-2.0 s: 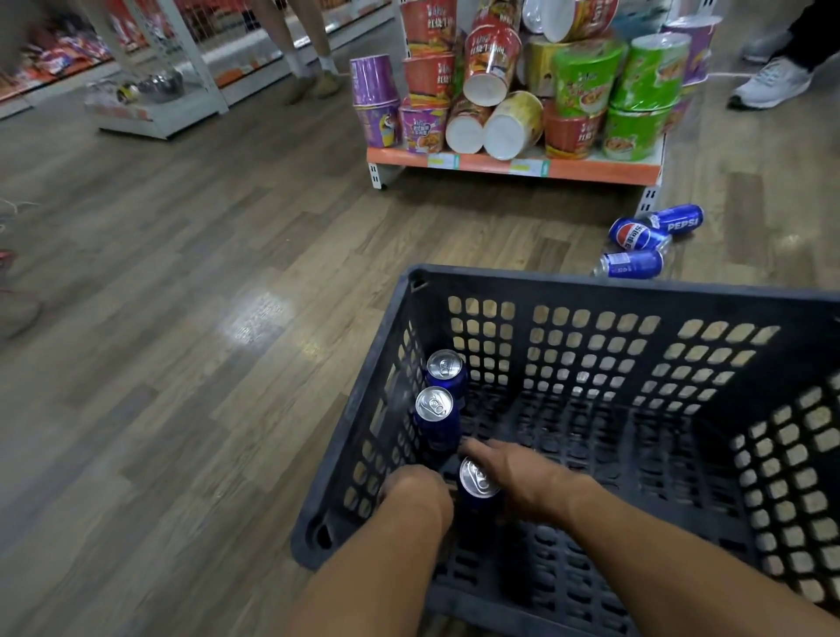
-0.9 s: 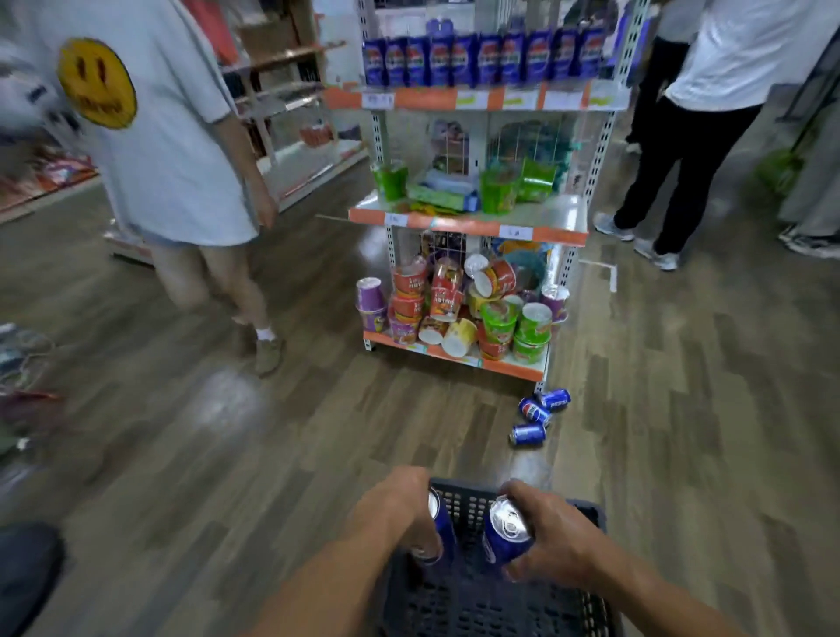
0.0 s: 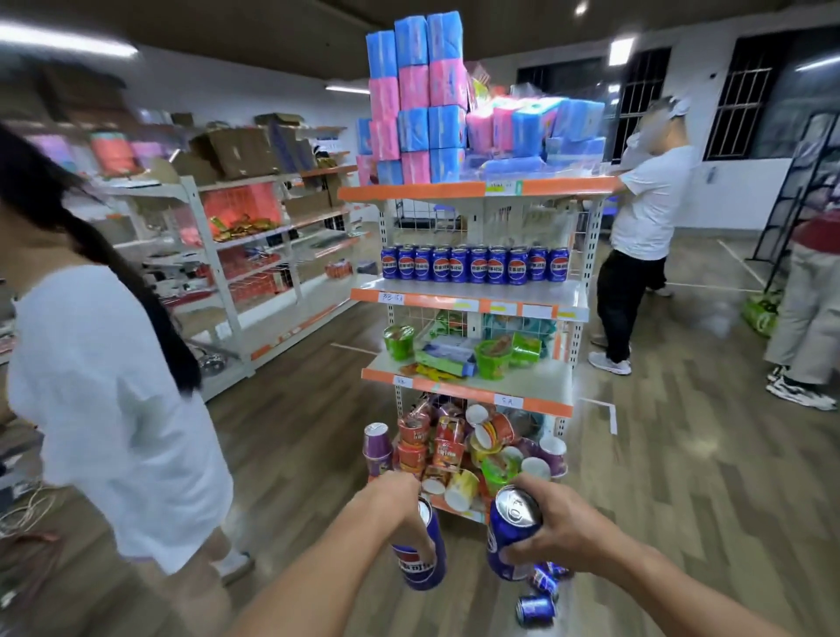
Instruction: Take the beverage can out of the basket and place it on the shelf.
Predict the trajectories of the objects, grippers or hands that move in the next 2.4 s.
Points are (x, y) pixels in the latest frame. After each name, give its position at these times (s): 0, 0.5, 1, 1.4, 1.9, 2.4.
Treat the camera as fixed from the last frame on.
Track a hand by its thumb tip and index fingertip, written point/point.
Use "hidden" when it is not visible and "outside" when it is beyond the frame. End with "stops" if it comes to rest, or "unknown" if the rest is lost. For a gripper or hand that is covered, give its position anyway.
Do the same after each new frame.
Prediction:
blue Pepsi can: (419, 546) (401, 434) (381, 377) (390, 356) (421, 326) (445, 291)
blue Pepsi can: (513, 532) (472, 441) (430, 388) (435, 375) (453, 337) (477, 297)
left hand: (435, 556)/(412, 505) (416, 442)/(401, 413) (392, 378)/(386, 364) (401, 356)/(390, 344) (430, 324)/(426, 316) (451, 290)/(450, 283)
right hand: (506, 564)/(510, 510) (465, 460)/(473, 419) (420, 400)/(436, 376) (426, 388)/(442, 362) (446, 343)/(461, 327) (471, 303)/(485, 288)

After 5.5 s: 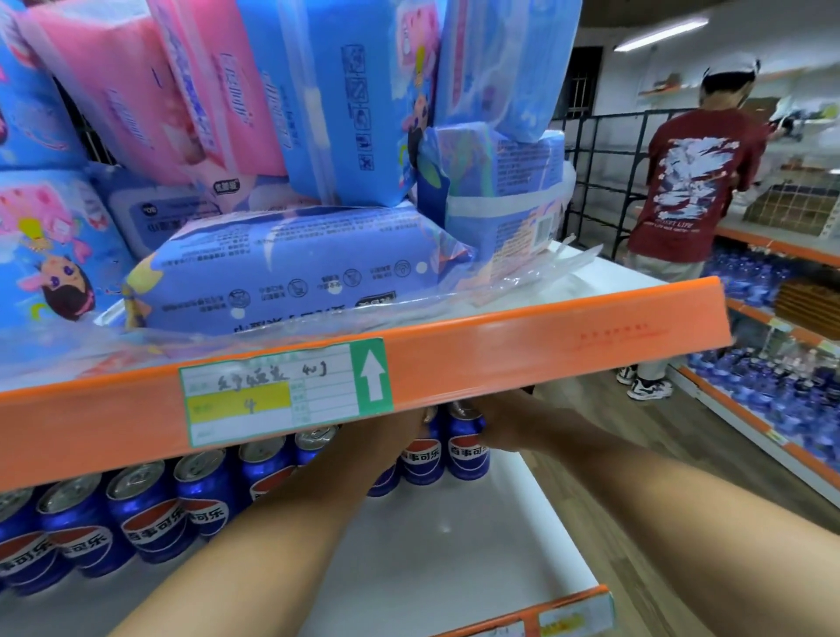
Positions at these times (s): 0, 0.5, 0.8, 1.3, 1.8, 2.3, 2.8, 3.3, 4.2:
right hand: (482, 427)/(459, 404) (469, 433)/(460, 399) (473, 436)/(463, 401) (458, 463)/(486, 400) (511, 604)/(520, 541) outside unknown

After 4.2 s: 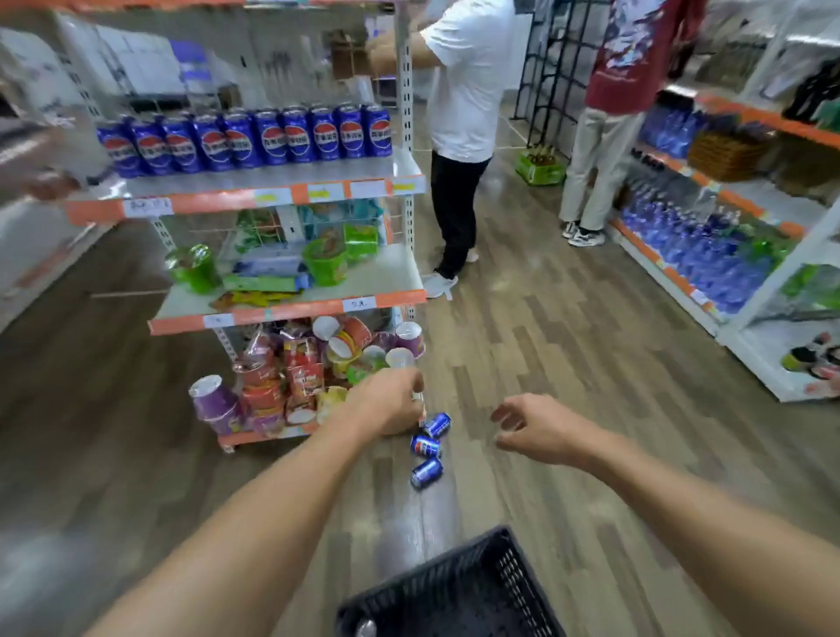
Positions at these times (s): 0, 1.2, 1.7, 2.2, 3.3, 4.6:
blue Pepsi can: hidden outside outside outside outside (573, 578)
left hand: (414, 398)/(417, 391) outside outside outside outside (465, 582)/(414, 508)
right hand: (496, 441)/(491, 421) outside/(412, 628) (402, 636)/(381, 617) outside/(353, 621) outside/(410, 616) (558, 584)/(538, 498)

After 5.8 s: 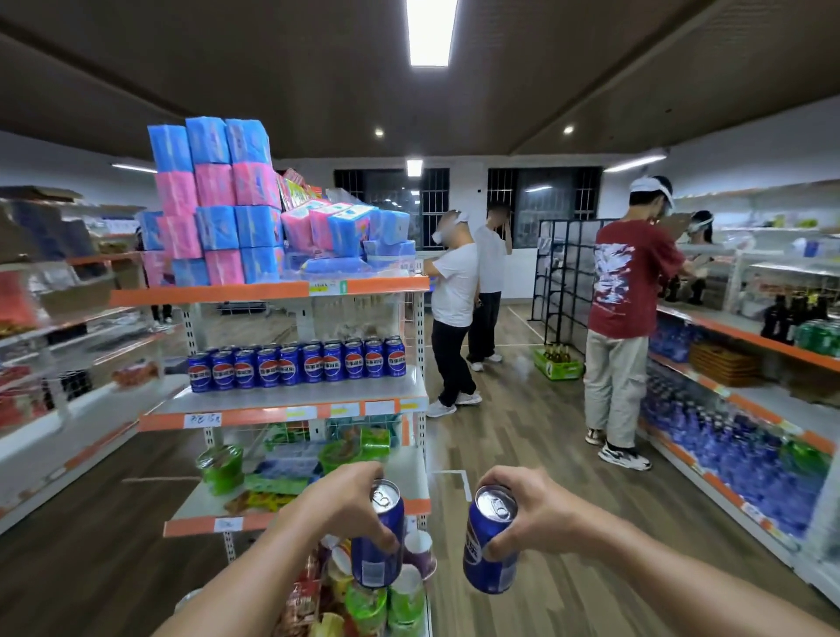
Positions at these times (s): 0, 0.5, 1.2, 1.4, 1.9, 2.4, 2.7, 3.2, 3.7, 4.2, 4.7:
blue Pepsi can: (377, 535) (291, 491) (230, 509) (204, 476) (149, 420) (180, 385) (176, 370) (158, 374) (172, 377) (170, 370) (179, 370)
blue Pepsi can: (491, 540) (377, 525) (324, 523) (282, 491) (237, 427) (251, 390) (243, 364) (216, 372) (211, 379) (213, 379) (208, 371)
left hand: (403, 538)/(388, 475) (315, 510)/(322, 461) (258, 522)/(269, 477) (229, 490)/(244, 453) (172, 436)/(188, 410) (199, 394)/(213, 372) (191, 377)/(204, 355) (160, 386)/(184, 366) (169, 378)/(200, 372) (192, 363)/(176, 362) (186, 376)/(188, 370)
right hand: (490, 559)/(479, 497) (364, 539)/(377, 487) (306, 530)/(325, 481) (264, 499)/(285, 459) (223, 434)/(240, 405) (239, 394)/(252, 369) (233, 367)/(243, 345) (212, 377)/(209, 358) (219, 379)/(200, 370) (217, 376)/(202, 360) (202, 371)/(211, 363)

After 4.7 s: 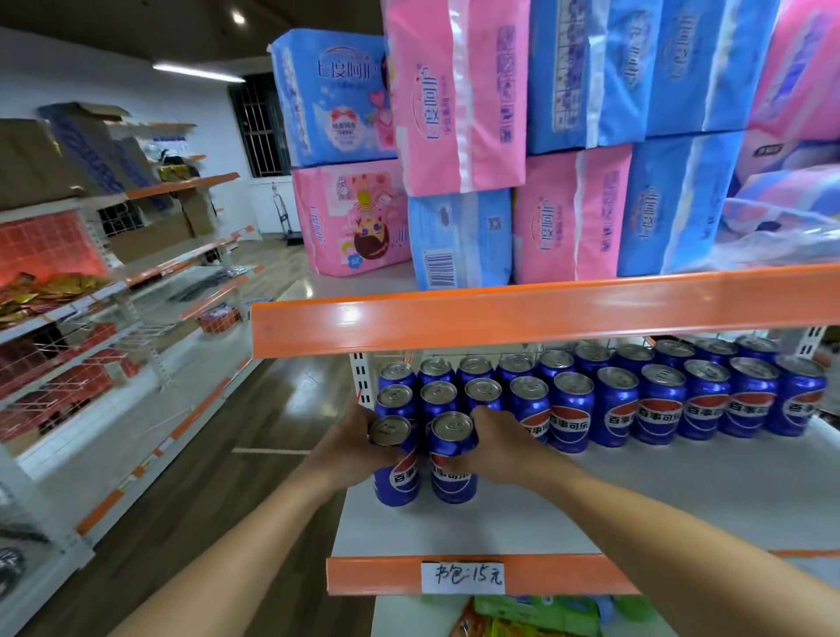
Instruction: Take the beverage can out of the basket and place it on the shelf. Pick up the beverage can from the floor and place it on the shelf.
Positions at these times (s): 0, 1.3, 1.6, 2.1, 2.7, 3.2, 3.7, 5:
blue Pepsi can: (395, 462) (398, 454) (410, 472) stops
left hand: (397, 460)/(396, 443) (427, 443)/(387, 424) (606, 536)/(607, 516) outside outside outside outside outside
right hand: (441, 460)/(465, 446) (476, 490)/(489, 457) (594, 523)/(603, 482) outside unknown

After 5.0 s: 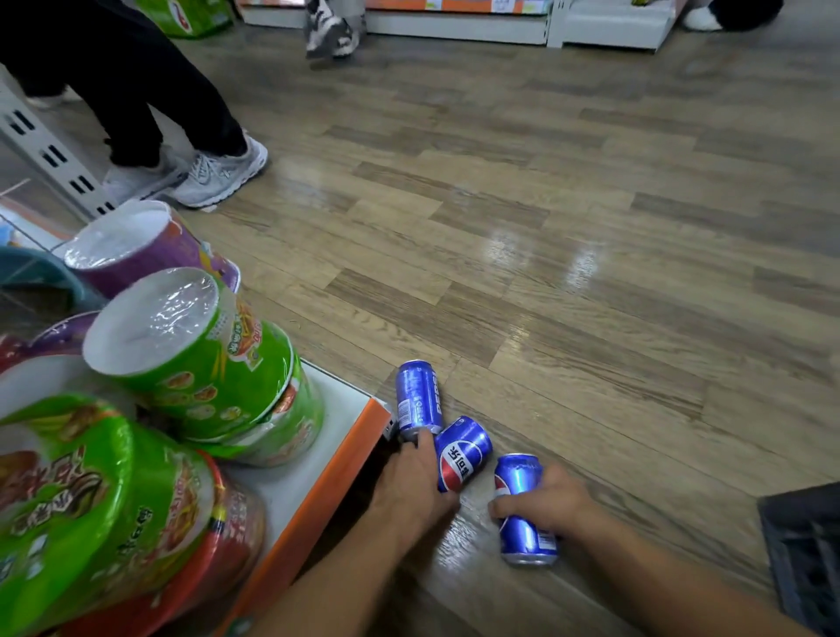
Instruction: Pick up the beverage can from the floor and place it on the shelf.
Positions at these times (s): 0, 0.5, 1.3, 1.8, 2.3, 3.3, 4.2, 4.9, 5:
blue Pepsi can: (524, 508) (587, 486) hidden hidden hidden hidden hidden hidden hidden
left hand: (459, 496)/(431, 436) (464, 495)/(448, 446) unknown
right hand: (489, 517)/(518, 505) (551, 493)/(578, 448) unknown

